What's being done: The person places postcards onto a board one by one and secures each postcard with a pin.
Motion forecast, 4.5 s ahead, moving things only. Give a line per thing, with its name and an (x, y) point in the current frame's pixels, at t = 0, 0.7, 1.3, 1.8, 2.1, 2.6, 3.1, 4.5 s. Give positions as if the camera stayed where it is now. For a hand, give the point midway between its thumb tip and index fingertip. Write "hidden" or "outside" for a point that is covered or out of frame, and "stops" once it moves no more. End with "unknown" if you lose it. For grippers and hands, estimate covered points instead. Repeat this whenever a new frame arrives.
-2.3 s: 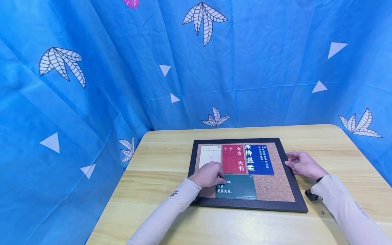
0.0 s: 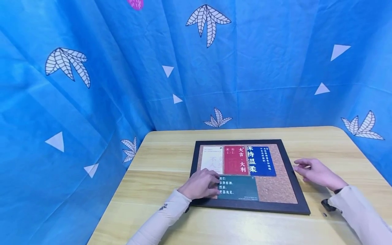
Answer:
right hand: (293, 166) (312, 182) (312, 199) (313, 208) (314, 210) (320, 216) (320, 213) (316, 202)

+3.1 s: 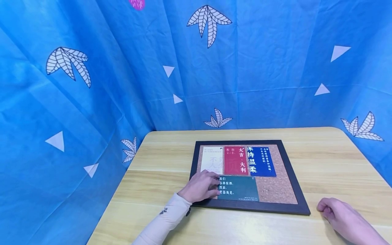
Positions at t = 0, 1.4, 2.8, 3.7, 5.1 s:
small metal push pin: hidden hidden (303, 181) (288, 174) (261, 174)
right hand: (320, 213) (316, 202) (302, 185) (286, 177) (259, 175)

